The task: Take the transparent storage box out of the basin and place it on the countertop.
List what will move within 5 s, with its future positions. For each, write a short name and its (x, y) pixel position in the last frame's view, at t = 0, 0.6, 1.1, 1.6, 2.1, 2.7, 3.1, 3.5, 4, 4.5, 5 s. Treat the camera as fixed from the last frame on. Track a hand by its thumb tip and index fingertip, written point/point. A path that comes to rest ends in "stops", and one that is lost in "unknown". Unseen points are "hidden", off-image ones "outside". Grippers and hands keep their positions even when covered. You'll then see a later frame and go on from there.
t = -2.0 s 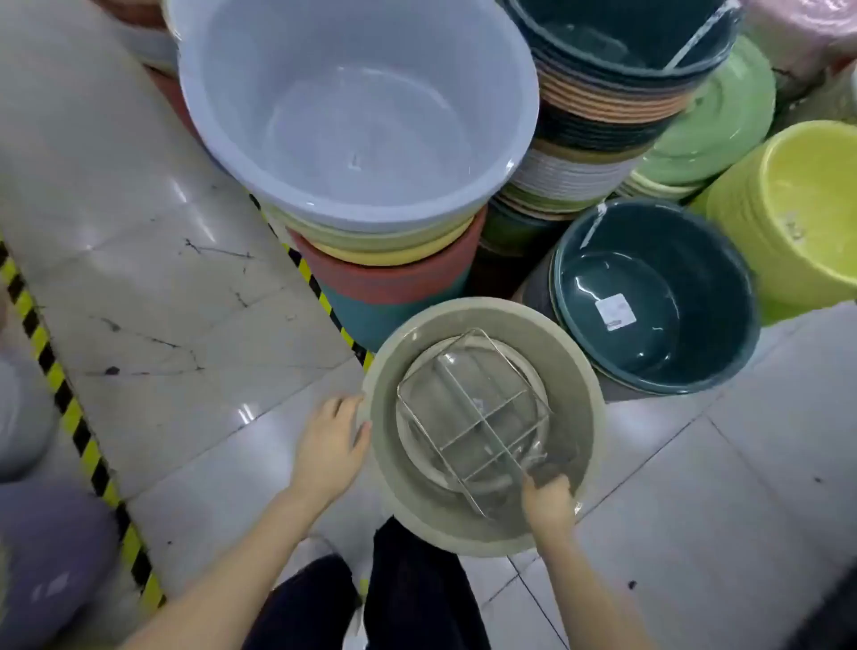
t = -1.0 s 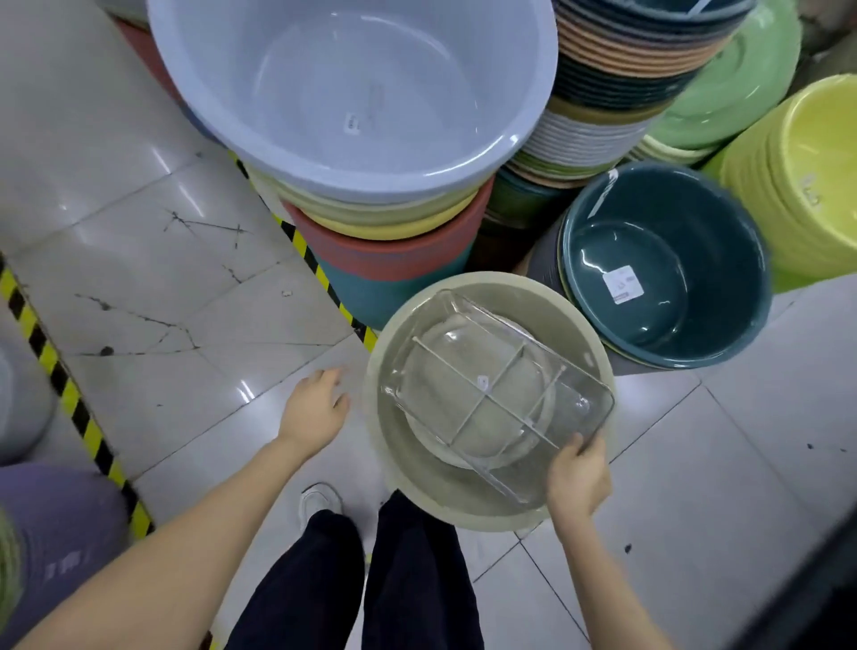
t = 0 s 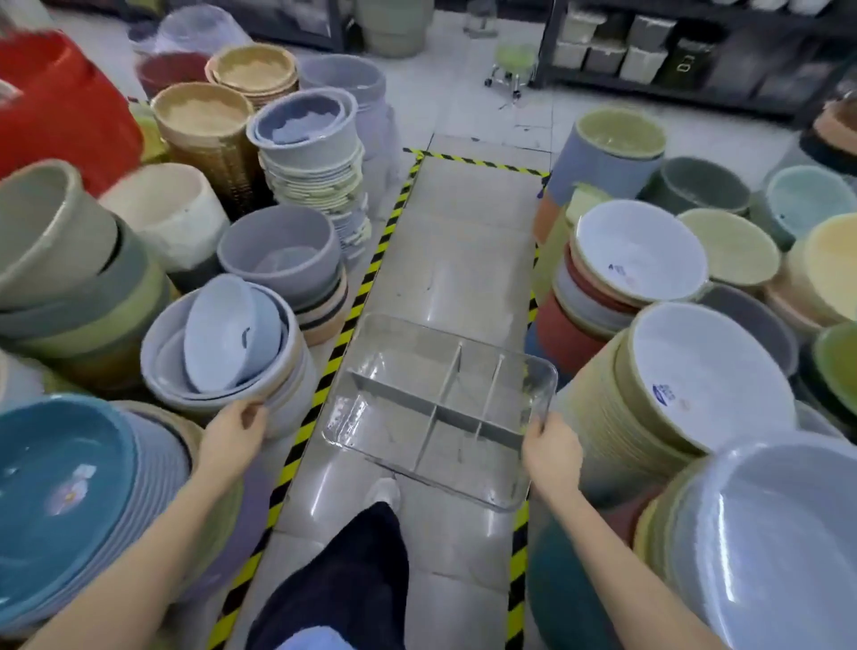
transparent divided storage box: (441, 409) (512, 162) (490, 67) (504, 7) outside outside outside outside outside outside outside
left hand: (263, 411)/(263, 407) (407, 136)/(408, 140) (415, 46)/(414, 53) outside outside outside outside outside outside outside outside
right hand: (540, 416)/(536, 433) (571, 166)/(570, 180) (535, 64)/(537, 74) (539, 6)/(539, 13) outside outside outside outside outside outside outside

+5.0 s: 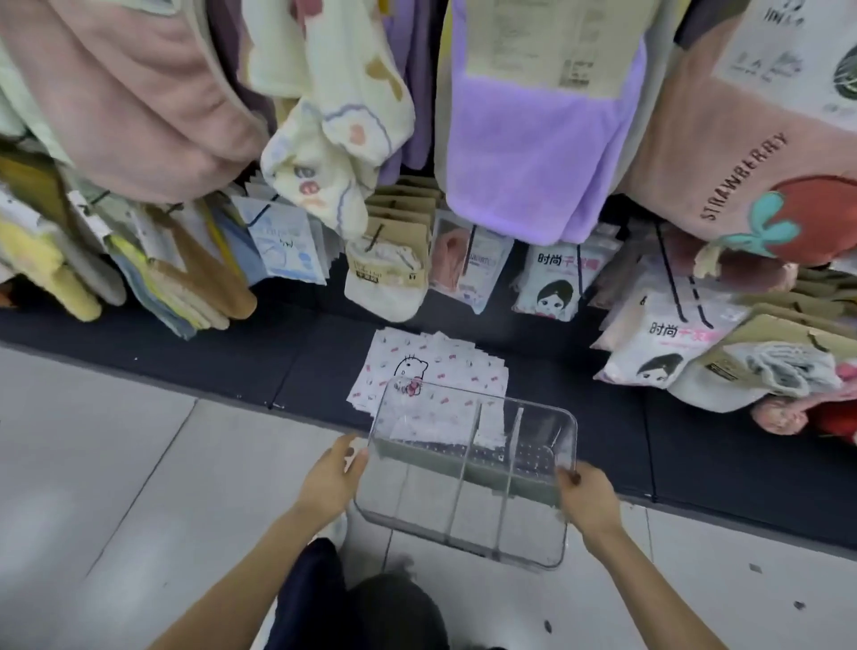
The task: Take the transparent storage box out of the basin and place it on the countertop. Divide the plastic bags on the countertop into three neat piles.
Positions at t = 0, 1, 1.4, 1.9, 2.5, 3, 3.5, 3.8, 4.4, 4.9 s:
transparent divided storage box: (466, 472) (421, 392) (419, 388) (418, 387) (408, 379) (325, 354) (313, 341) stops
large Hello Kitty plastic bag: (431, 383) (431, 383) (431, 383) (431, 383) (431, 383) (431, 383) (431, 383) (425, 390) (514, 419) (555, 422)
left hand: (364, 451)/(358, 435) (369, 382)/(371, 371) (369, 393)/(371, 381) (368, 393)/(362, 383) (356, 401)/(360, 384) (295, 390)/(287, 377) (370, 398)/(365, 394) (390, 416)/(384, 409) (446, 412)/(449, 395) (455, 404)/(444, 397)
right hand: (560, 468)/(561, 492) (454, 386)/(457, 392) (452, 389)/(454, 388) (454, 408)/(463, 395) (440, 395)/(441, 379) (369, 360)/(367, 345) (413, 395)/(428, 382) (437, 414)/(441, 416) (538, 436)/(541, 428) (530, 426)/(540, 416)

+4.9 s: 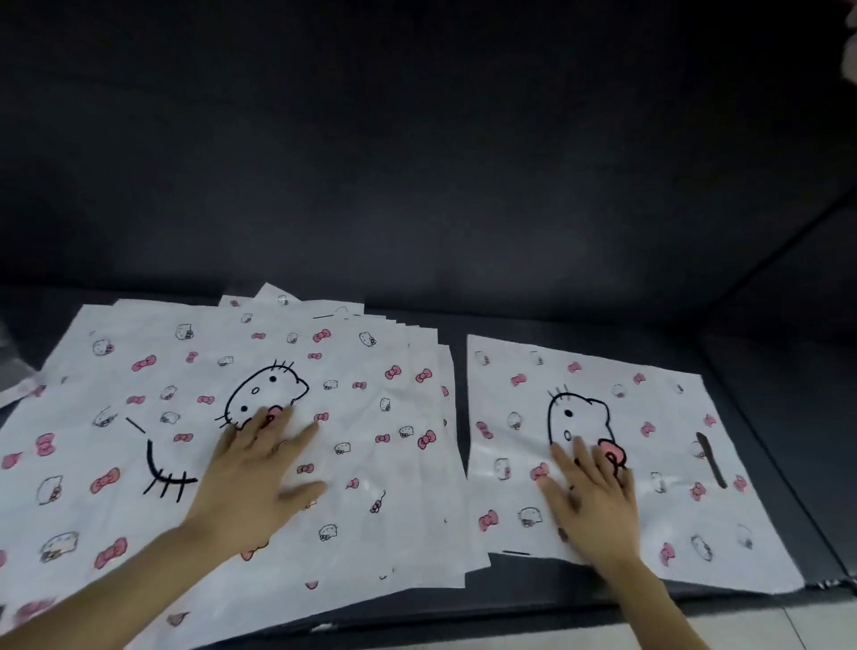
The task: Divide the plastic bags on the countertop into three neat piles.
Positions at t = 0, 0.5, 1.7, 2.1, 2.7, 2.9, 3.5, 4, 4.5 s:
large Hello Kitty plastic bag: (609, 456) (336, 394) stops
small Hello Kitty plastic bag: (261, 399) (255, 434) outside outside outside outside outside outside outside
large Hello Kitty plastic bag: hidden hidden (221, 418) (221, 418) (221, 418) (221, 418) (221, 418) (221, 418) (279, 415)
left hand: (325, 464)/(300, 447) (302, 473)/(294, 457) outside outside outside outside outside outside/(6, 392) (145, 426)/(104, 432)
right hand: (545, 480)/(549, 441) (349, 463)/(365, 448) outside (204, 425)/(266, 395) (284, 442)/(337, 414) (274, 423)/(327, 407) (204, 460)/(242, 437) (226, 452)/(259, 436) (350, 422)/(402, 398)

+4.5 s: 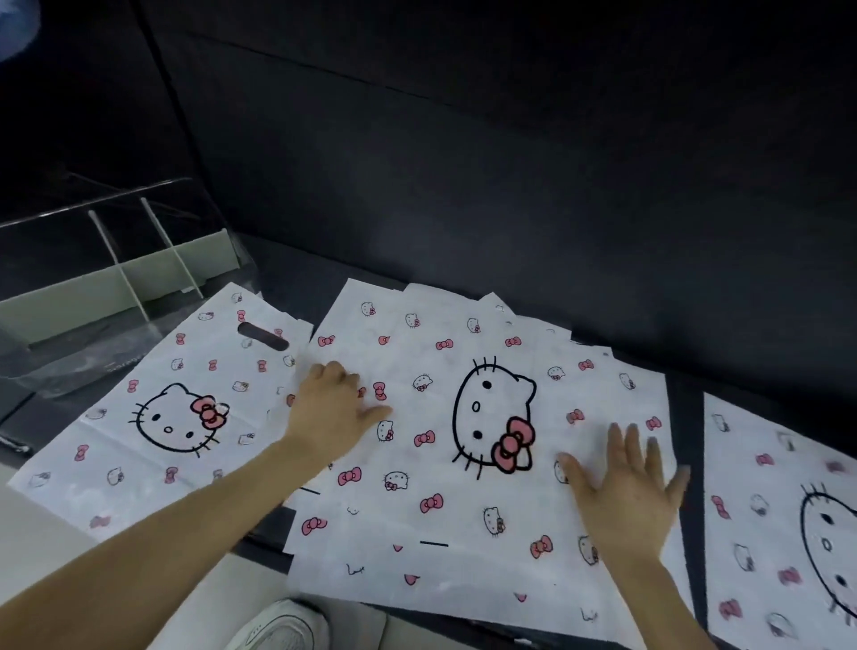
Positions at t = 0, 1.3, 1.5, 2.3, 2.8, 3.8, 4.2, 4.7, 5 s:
large Hello Kitty plastic bag: (493, 422) (757, 581) (772, 586) (853, 576) stops
small Hello Kitty plastic bag: hidden (531, 396) (531, 396) (531, 396) (519, 395) (209, 403) (212, 407) (221, 397) (221, 397)
large Hello Kitty plastic bag: hidden hidden hidden hidden hidden (498, 428) (498, 428) (586, 455) (608, 459)
left hand: (391, 399)/(352, 392) (669, 547)/(668, 480) (716, 563)/(657, 468) (458, 431)/(405, 403) (430, 423)/(417, 429) (207, 425)/(207, 376) (239, 428)/(236, 386) (413, 404)/(386, 399) (456, 414)/(423, 390)
right hand: (563, 451)/(605, 439) (825, 573)/(845, 559) (760, 558)/(735, 568) (599, 481)/(613, 457) (589, 444)/(573, 441) (276, 406)/(281, 385) (392, 449)/(409, 397) (535, 442)/(556, 407) (641, 484)/(655, 487)

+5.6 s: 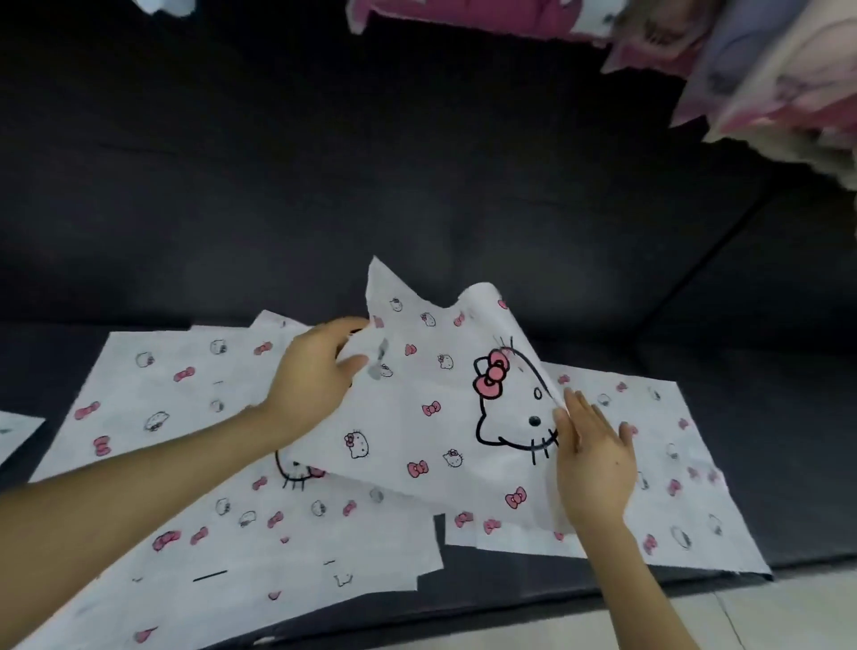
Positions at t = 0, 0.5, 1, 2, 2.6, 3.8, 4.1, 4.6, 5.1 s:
large Hello Kitty plastic bag: (462, 409) (595, 457) (590, 465) (537, 443) stops
small Hello Kitty plastic bag: (292, 458) (292, 458) (292, 458) (291, 438) (181, 419) outside stops
small Hello Kitty plastic bag: hidden hidden hidden hidden hidden (304, 435) (314, 442) (306, 434) (97, 457)
left hand: (360, 351)/(366, 318) (489, 414)/(485, 383) (466, 446)/(456, 407) (205, 465)/(177, 487) (62, 449)/(63, 430) (87, 471)/(84, 473) (173, 470)/(161, 468) (232, 446)/(215, 426) outside
right hand: (561, 409)/(567, 395) (657, 472)/(662, 459) (617, 459)/(626, 439) (333, 440)/(337, 428) (231, 430)/(248, 412) (322, 440)/(378, 416) (354, 435)/(371, 434) (349, 423)/(359, 418) (159, 425)/(166, 410)

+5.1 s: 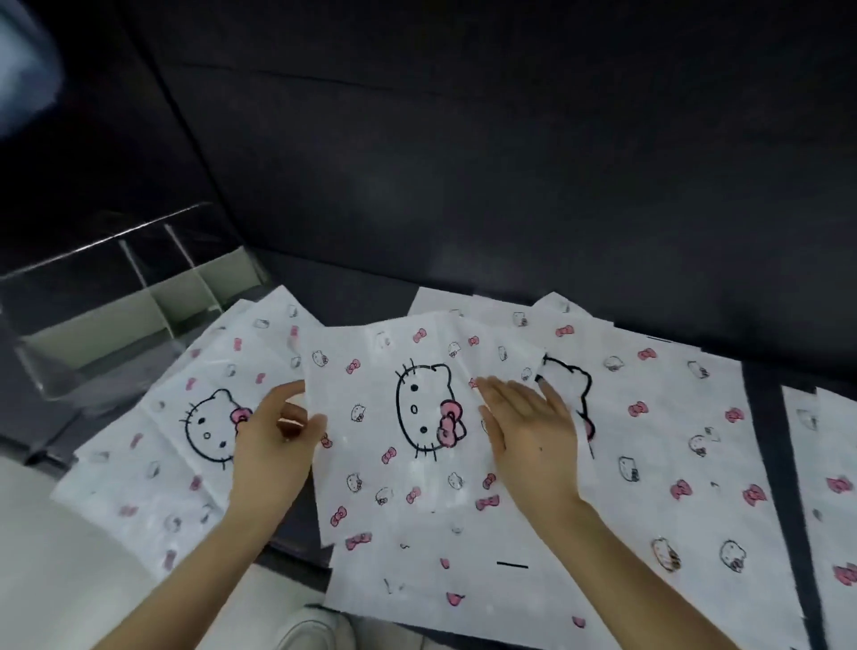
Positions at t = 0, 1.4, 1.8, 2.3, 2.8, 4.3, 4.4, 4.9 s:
small Hello Kitty plastic bag: (431, 409) (254, 419) stops
large Hello Kitty plastic bag: (603, 436) (561, 419) (630, 415) outside outside outside stops
small Hello Kitty plastic bag: hidden hidden hidden (635, 463) (635, 463) (589, 435) (594, 424) (529, 399)
left hand: (322, 409)/(314, 383) (436, 439)/(423, 423) (479, 388)/(488, 368) outside outside (471, 416)/(457, 401) (485, 407)/(468, 390) (463, 369)/(449, 357)
right hand: (486, 394)/(481, 378) (644, 472)/(668, 471) (730, 449)/(711, 428) outside outside (699, 466)/(674, 454) (691, 459)/(673, 441) (608, 432)/(599, 413)

